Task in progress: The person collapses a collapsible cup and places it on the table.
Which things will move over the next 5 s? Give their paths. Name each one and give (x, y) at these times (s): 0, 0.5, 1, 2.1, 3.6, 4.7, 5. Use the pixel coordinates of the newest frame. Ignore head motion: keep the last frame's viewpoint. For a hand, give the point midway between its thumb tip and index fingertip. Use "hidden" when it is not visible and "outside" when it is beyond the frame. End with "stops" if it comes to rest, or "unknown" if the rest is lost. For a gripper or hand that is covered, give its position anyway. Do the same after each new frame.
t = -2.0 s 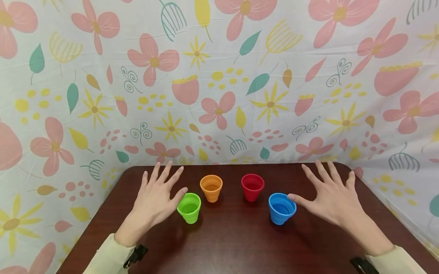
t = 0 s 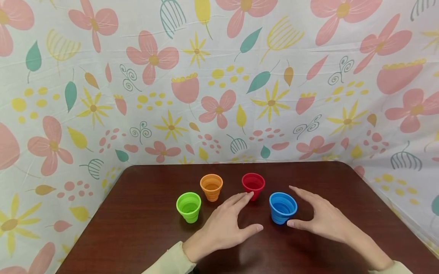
blue collapsible cup: (283, 208) (283, 208) (283, 208) (282, 209) (271, 206) (257, 207) (253, 208)
left hand: (266, 208) (272, 205) (278, 205) (283, 204) (272, 199) (257, 200) (253, 201)
right hand: (295, 203) (295, 204) (293, 205) (294, 205) (283, 202) (268, 202) (264, 202)

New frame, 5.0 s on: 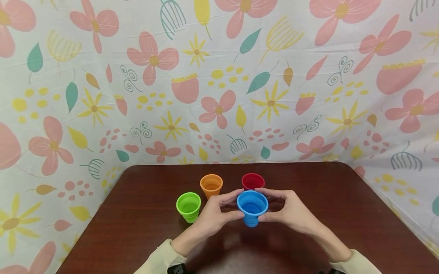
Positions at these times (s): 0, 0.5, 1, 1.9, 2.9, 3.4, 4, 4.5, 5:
blue collapsible cup: (252, 208) (247, 209) (245, 211) (242, 210) (242, 210) (242, 211) (241, 216) stops
left hand: (252, 200) (247, 201) (245, 201) (242, 197) (240, 199) (240, 200) (243, 203) stops
right hand: (264, 202) (259, 200) (258, 202) (258, 202) (257, 199) (257, 200) (253, 205) stops

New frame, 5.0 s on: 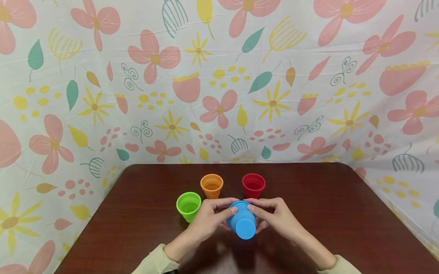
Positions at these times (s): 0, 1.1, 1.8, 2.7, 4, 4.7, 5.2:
blue collapsible cup: (242, 218) (241, 216) (244, 211) stops

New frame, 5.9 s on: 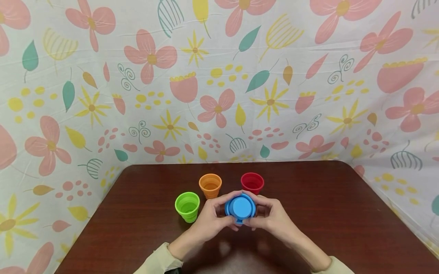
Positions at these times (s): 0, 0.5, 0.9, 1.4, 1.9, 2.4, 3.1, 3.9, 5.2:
blue collapsible cup: (240, 209) (239, 210) (239, 210) (237, 210) (237, 211) (237, 212) (238, 213) (238, 215) (239, 218)
left hand: (249, 206) (245, 206) (245, 207) (243, 207) (244, 208) (240, 200) (242, 201) (243, 204) (246, 209)

